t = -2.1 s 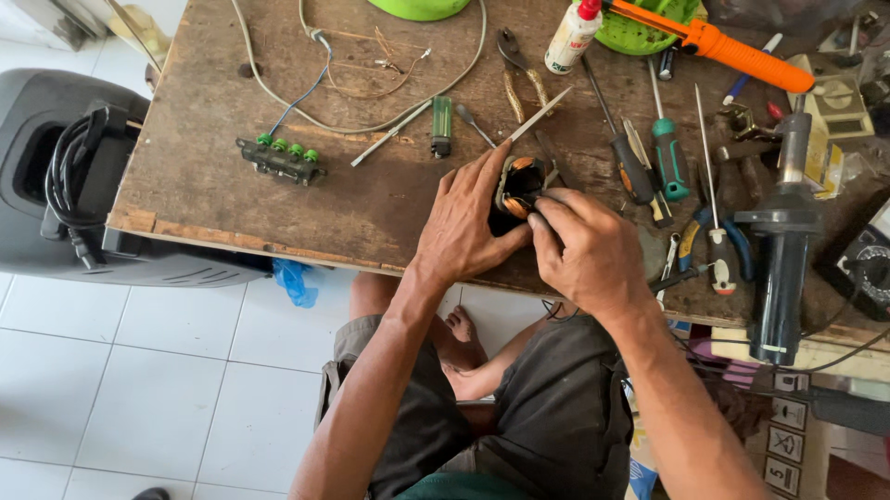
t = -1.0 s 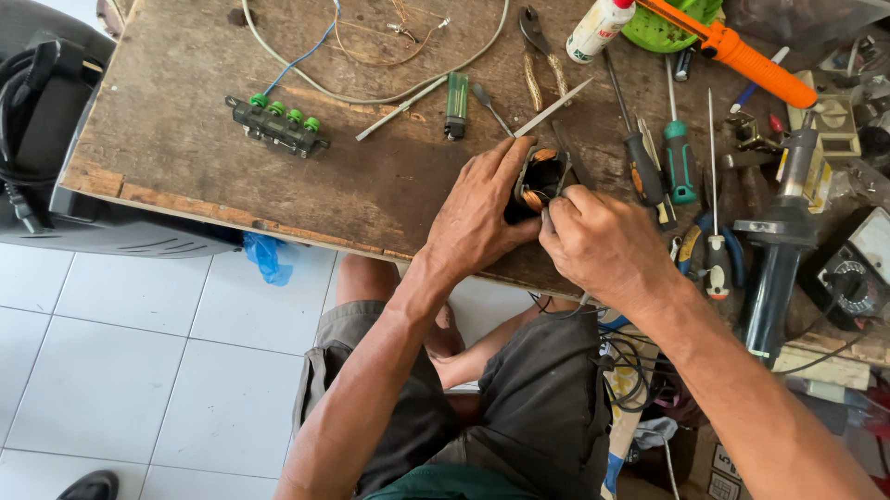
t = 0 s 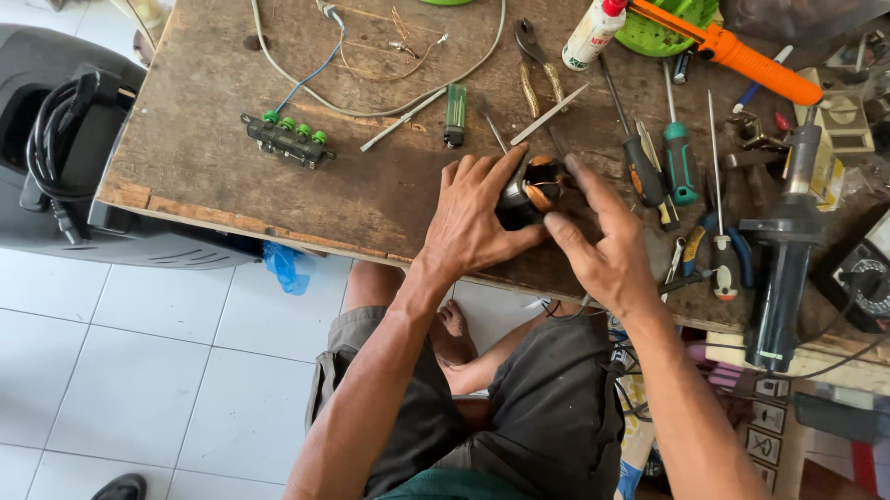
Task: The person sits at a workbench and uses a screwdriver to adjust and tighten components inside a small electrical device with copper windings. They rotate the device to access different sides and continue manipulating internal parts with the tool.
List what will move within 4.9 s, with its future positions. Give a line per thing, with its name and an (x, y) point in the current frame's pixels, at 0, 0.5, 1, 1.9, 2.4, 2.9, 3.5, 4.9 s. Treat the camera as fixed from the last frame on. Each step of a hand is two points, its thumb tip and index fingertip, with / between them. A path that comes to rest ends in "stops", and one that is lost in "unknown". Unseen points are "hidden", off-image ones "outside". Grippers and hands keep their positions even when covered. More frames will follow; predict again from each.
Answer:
motor stator with copper windings: (534, 187) (539, 180) (537, 182) (528, 172) (521, 171) (513, 158) (507, 150) (512, 171)
left hand: (547, 236)/(525, 147) (551, 234)/(525, 142) (551, 231)/(527, 153) (539, 207)/(510, 134) (536, 209)/(506, 141) (520, 189)/(493, 133) (503, 174)/(482, 128) (520, 197)/(504, 137)
right hand: (550, 217)/(569, 158) (573, 168)/(556, 145) (578, 177)/(559, 187) (567, 175)/(564, 158) (553, 179)/(555, 155) (558, 186)/(549, 185) (544, 184)/(540, 182) (542, 187)/(542, 183)

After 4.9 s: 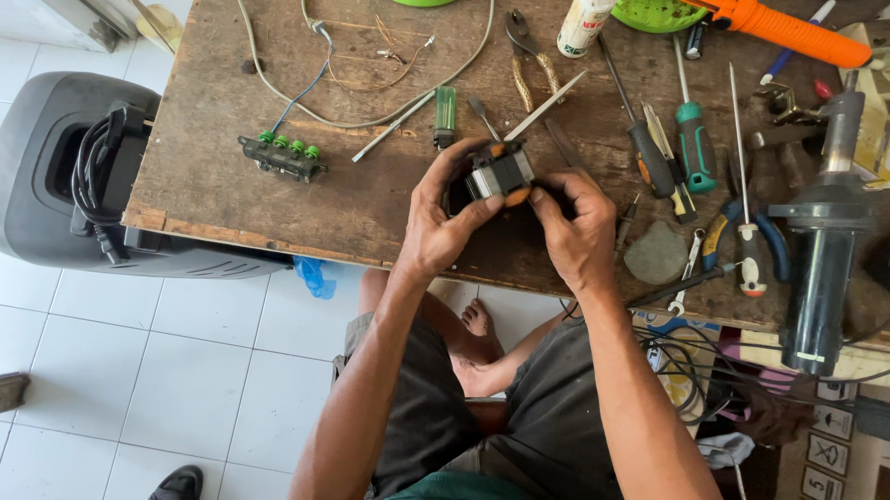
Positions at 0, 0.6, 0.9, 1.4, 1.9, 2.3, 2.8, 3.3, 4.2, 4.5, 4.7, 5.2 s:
motor stator with copper windings: (498, 174) (493, 174) (495, 174) (501, 180) (504, 170) (512, 171) (512, 170) (523, 174) (531, 173) (531, 176) (530, 171) (534, 168)
left hand: (505, 201)/(485, 139) (489, 190)/(482, 146) (491, 190)/(483, 145) (503, 203)/(482, 149) (484, 187)/(476, 146) (497, 200)/(477, 154) (521, 211)/(491, 139) (537, 216)/(484, 124) (519, 198)/(498, 150) (508, 193)/(496, 152) (505, 190)/(503, 156) (504, 191)/(499, 166)
right hand: (533, 187)/(533, 183) (535, 187)/(532, 187) (547, 178)/(535, 186) (472, 225)/(519, 162) (504, 193)/(532, 158) (527, 180)/(547, 158) (532, 179)/(545, 157) (547, 176)/(556, 161) (508, 197)/(559, 155) (516, 203)/(563, 150) (518, 202)/(557, 138) (515, 202)/(573, 140)

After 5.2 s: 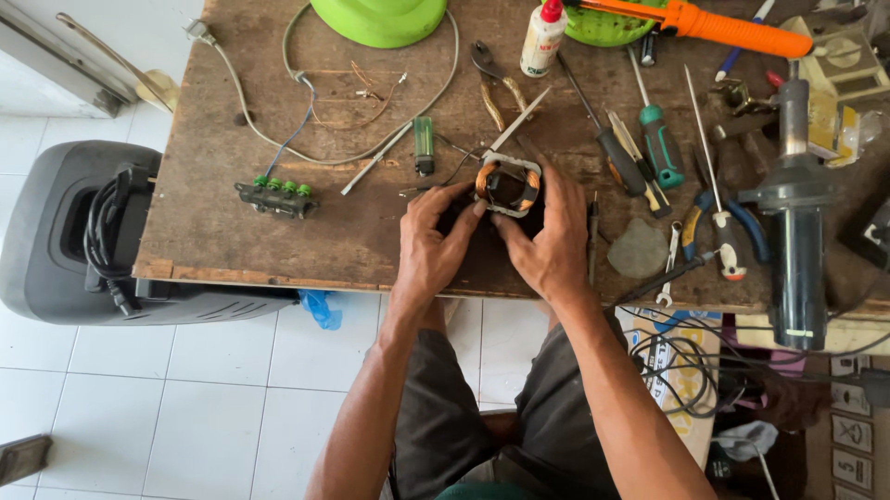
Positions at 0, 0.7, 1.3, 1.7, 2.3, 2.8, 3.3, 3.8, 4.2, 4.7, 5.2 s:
left hand: (482, 207)/(475, 185) (486, 212)/(472, 162) stops
right hand: (495, 216)/(540, 154) (490, 220)/(523, 155) (495, 215)/(532, 152) (497, 215)/(532, 153) (493, 221)/(524, 157) (499, 220)/(524, 158) (510, 211)/(527, 161) (500, 204)/(525, 154) (499, 200)/(522, 150) (508, 213)/(540, 153) (497, 212)/(504, 199)

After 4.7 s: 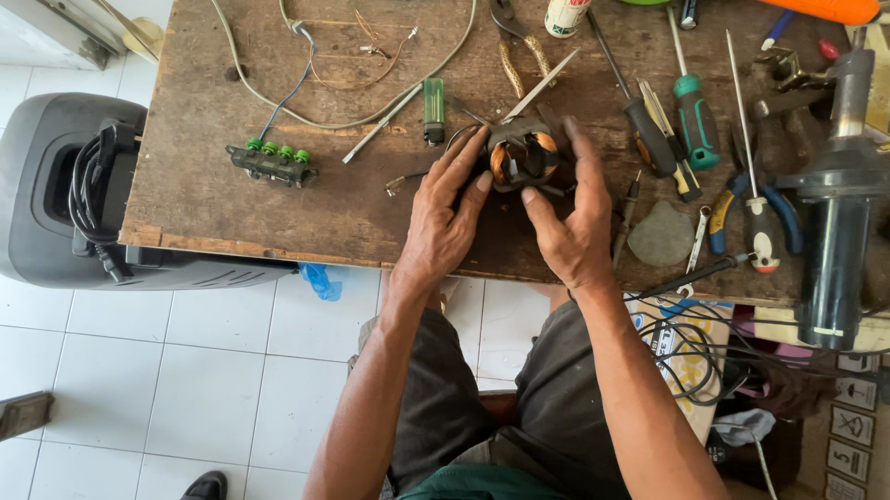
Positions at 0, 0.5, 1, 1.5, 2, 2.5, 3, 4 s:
left hand: (490, 178)/(486, 129) (490, 179)/(486, 130) (494, 183)/(491, 133) (501, 188)/(493, 135) stops
right hand: (525, 190)/(565, 123) (513, 188)/(522, 174) (515, 185)/(523, 181) (516, 187)/(526, 186) (511, 194)/(522, 192) (522, 182)/(529, 182) (531, 185)/(539, 180) (535, 177)/(548, 176)

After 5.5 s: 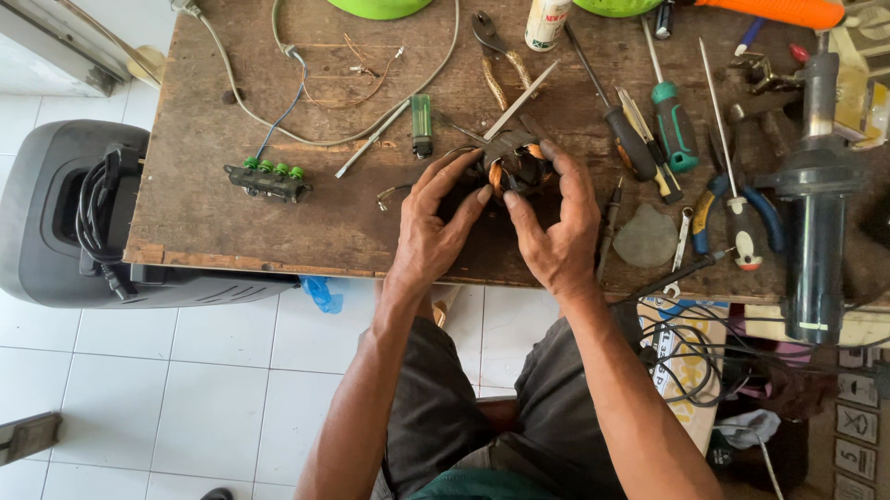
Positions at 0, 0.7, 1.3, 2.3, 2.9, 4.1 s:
right hand: (510, 190)/(545, 145) (520, 189)/(549, 143) (521, 194)/(548, 144) (510, 199)/(548, 139) (504, 194)/(553, 128) (487, 202)/(546, 131)

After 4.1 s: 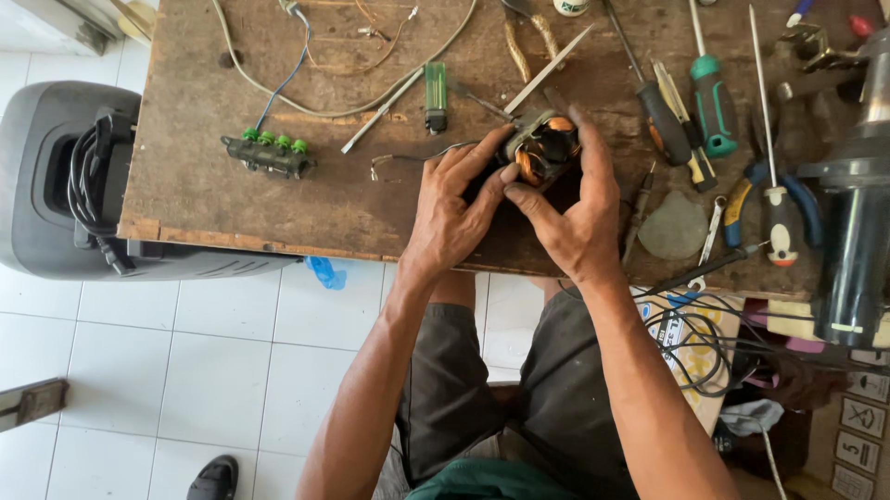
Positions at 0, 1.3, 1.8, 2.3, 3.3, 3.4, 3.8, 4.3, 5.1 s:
left hand: (514, 174)/(509, 124) (523, 185)/(510, 129) (524, 184)/(506, 128) (528, 186)/(508, 122) (516, 186)/(505, 128) (519, 185)/(506, 127) (520, 179)/(506, 124) (512, 186)/(507, 127) (510, 172)/(505, 134)
right hand: (506, 185)/(576, 108) (523, 188)/(574, 115) (525, 186)/(572, 115) (520, 181)/(571, 116) (509, 180)/(572, 136) (514, 177)/(574, 135) (514, 177)/(575, 127) (510, 183)/(577, 126) (497, 187)/(576, 114)

